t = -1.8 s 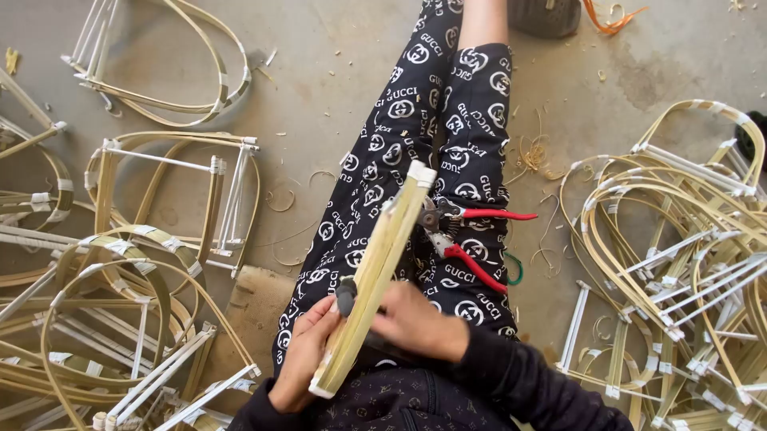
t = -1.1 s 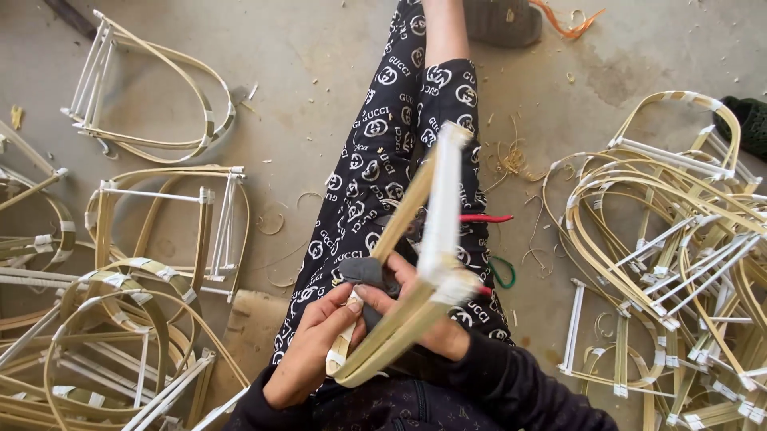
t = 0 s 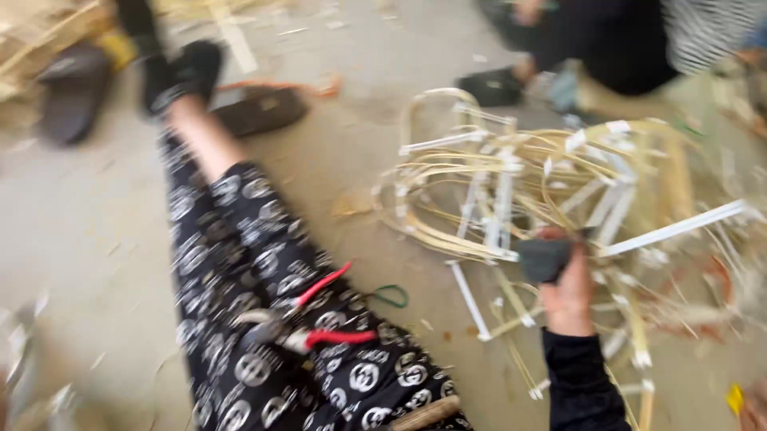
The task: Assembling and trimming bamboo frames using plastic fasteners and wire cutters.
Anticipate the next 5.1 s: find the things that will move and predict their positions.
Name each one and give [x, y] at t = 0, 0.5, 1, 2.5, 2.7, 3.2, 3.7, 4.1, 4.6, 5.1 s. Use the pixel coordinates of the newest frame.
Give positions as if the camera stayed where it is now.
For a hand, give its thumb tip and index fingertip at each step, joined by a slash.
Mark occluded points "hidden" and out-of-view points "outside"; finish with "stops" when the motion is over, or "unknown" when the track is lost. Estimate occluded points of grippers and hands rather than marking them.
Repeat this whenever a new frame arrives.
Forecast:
U-shaped bamboo frame with white crossbars: [657, 204] [602, 284] stops
U-shaped bamboo frame with white crossbars: hidden hidden [273, 328] outside outside outside outside outside outside outside
dark grey cloth: [545, 259] hidden hidden [280, 398] [266, 404] stops
knife with wooden handle: [413, 419] [413, 419] [413, 419] [413, 419] [413, 419] [413, 419] [413, 419] [413, 419] outside [355, 409]

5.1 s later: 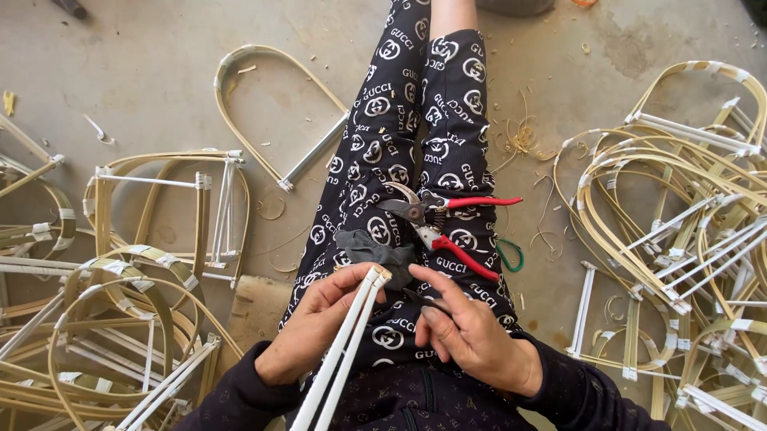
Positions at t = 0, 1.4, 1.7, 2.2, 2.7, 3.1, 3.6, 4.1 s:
U-shaped bamboo frame with white crossbars: [342, 353] [383, 365] [383, 368] [369, 368] [380, 372] [377, 377] [369, 380] [360, 373]
knife with wooden handle: [434, 306] [419, 313] [412, 316] [411, 318] [412, 323] [407, 330] [404, 335] [414, 330]
left hand: [366, 289]/[384, 271] [377, 308]/[395, 294] [376, 313]/[392, 300] [373, 313]/[391, 300] [374, 319]/[390, 307] [369, 326]/[388, 315] [366, 327]/[383, 317] [366, 320]/[386, 299]
right hand: [429, 311]/[416, 268] [423, 327]/[405, 288] [416, 330]/[401, 294] [416, 334]/[401, 295] [414, 335]/[400, 299] [408, 343]/[396, 311] [401, 344]/[390, 314] [407, 337]/[399, 305]

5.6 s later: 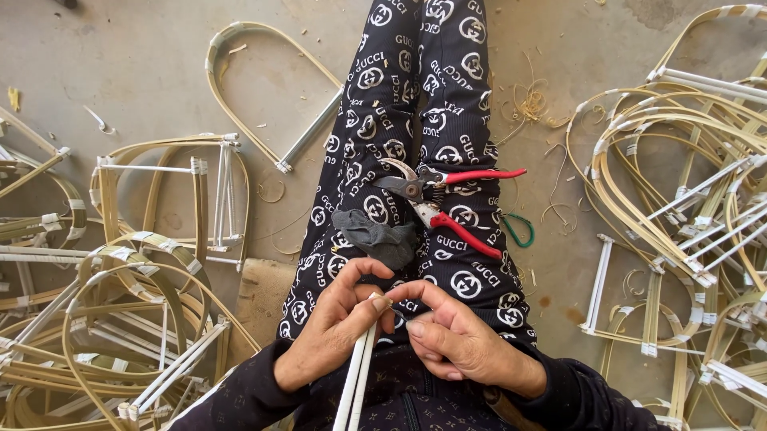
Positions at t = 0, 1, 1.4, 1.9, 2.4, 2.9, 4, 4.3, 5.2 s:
knife with wooden handle: [413, 316] [421, 322] [420, 322] [416, 329] [419, 332] [414, 327] [416, 313] [415, 310] [414, 317]
left hand: [380, 300]/[387, 277] [377, 327]/[390, 324] [380, 325]/[392, 324] [382, 323]/[394, 320] [380, 331]/[396, 325] [382, 321]/[395, 321] [380, 311]/[393, 308] [376, 305]/[391, 300] [381, 317]/[394, 313]
right hand: [414, 324]/[390, 302] [422, 331]/[401, 318] [422, 333]/[403, 321] [425, 333]/[399, 311] [426, 335]/[404, 322] [424, 332]/[402, 315] [427, 315]/[401, 304] [431, 313]/[397, 295] [426, 317]/[402, 307]

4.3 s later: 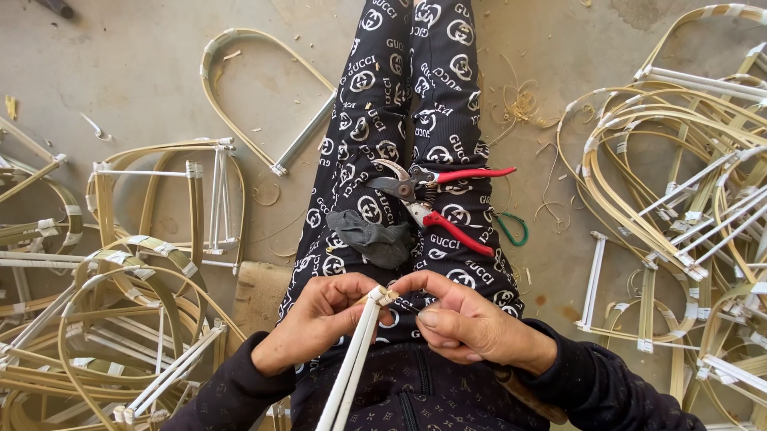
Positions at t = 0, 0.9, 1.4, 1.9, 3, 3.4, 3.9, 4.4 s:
U-shaped bamboo frame with white crossbars: [351, 362] [367, 367] [331, 351] [353, 366] [373, 361] [381, 362] [377, 359] [367, 356]
knife with wooden handle: [412, 310] [412, 317] [411, 306] [447, 340] stops
thin white plastic binding strip: hidden hidden hidden hidden [414, 295] [405, 299] [414, 282] [423, 274]
left hand: [373, 305]/[388, 300] [378, 317]/[392, 313] [358, 282]/[369, 272] [373, 304]/[389, 301] [377, 297]/[389, 286] [388, 299]/[398, 296] [386, 294]/[396, 290] [376, 291]/[388, 283]
right hand: [427, 312]/[394, 295] [422, 316]/[399, 307] [408, 315]/[392, 268] [404, 312]/[392, 297] [433, 307]/[433, 302] [419, 289]/[423, 267] [440, 260]/[445, 244] [440, 273]/[429, 261]

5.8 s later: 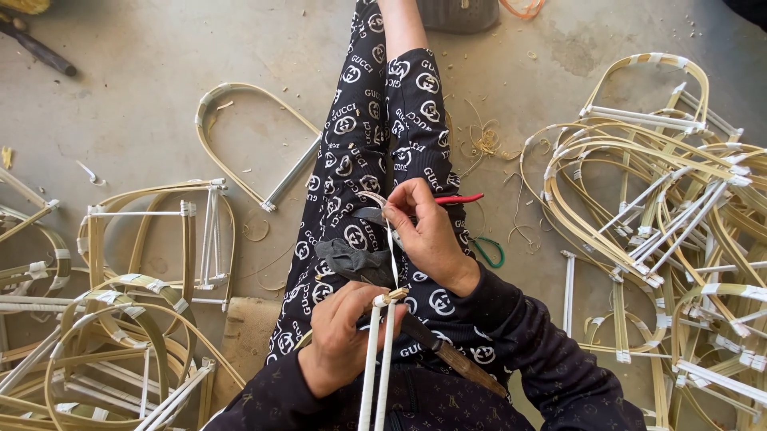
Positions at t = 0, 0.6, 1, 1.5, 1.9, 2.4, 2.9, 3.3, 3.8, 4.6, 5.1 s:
U-shaped bamboo frame with white crossbars: [376, 365] [372, 361] [385, 365] [393, 365] [386, 361] [385, 356] [385, 365] [393, 371] [402, 365] [370, 352] [360, 360]
thin white plastic binding strip: [392, 254] [376, 267] [383, 270] [374, 266] [380, 273] [401, 320] [429, 276] [375, 282] [384, 275] [421, 292] [425, 297]
left hand: [405, 306]/[387, 290] [393, 287]/[373, 287] [409, 306]/[392, 300] [399, 311]/[399, 303] [394, 304]/[399, 294] [387, 295]/[397, 280] [395, 312]/[410, 308] [412, 327]/[428, 331] [409, 312]/[424, 304] [398, 287]/[412, 279] [415, 322]/[430, 313]
right hand: [386, 208]/[394, 202] [411, 250]/[410, 269] [396, 281]/[402, 292] [387, 274]/[398, 276] [390, 274]/[396, 277] [398, 325]/[395, 317] [438, 259]/[446, 289] [383, 274]/[399, 306] [397, 284]/[415, 264] [436, 303]/[433, 304] [420, 266]/[424, 298]

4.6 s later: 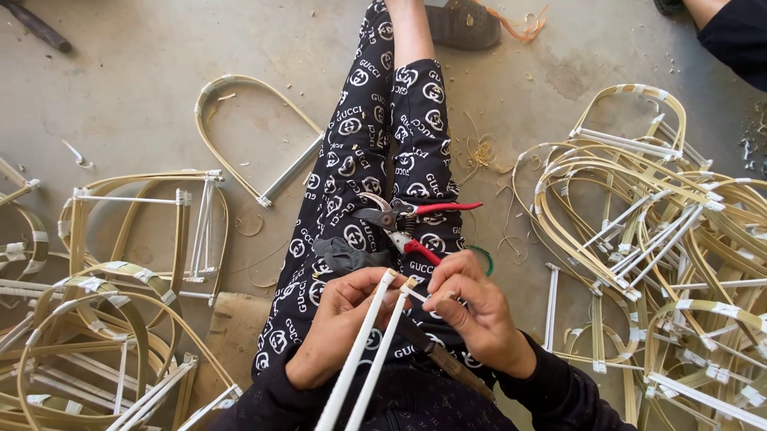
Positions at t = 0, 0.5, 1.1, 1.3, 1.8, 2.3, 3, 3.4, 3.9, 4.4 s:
U-shaped bamboo frame with white crossbars: [363, 356] [355, 363] [388, 361] [390, 362] [390, 356] [396, 359] [399, 360] [398, 361] [368, 355] [346, 350]
thin white plastic binding strip: [418, 296] [421, 301] [392, 286] [405, 292] [412, 295] hidden hidden hidden hidden hidden
left hand: [394, 291]/[406, 284] [411, 325]/[424, 318] [397, 299]/[411, 291] [394, 297]/[408, 288] [392, 287]/[408, 273] [397, 292]/[413, 283] [398, 289]/[414, 283] [403, 295]/[419, 292] [406, 290]/[418, 288] [400, 292]/[416, 282]
right hand: [432, 307]/[429, 309] [418, 271]/[420, 302] [416, 290]/[414, 266] [411, 292]/[414, 283] [427, 314]/[426, 309] [418, 297]/[397, 284] [423, 297]/[406, 278] [422, 298]/[405, 284] [420, 289]/[413, 280] [425, 284]/[416, 272]

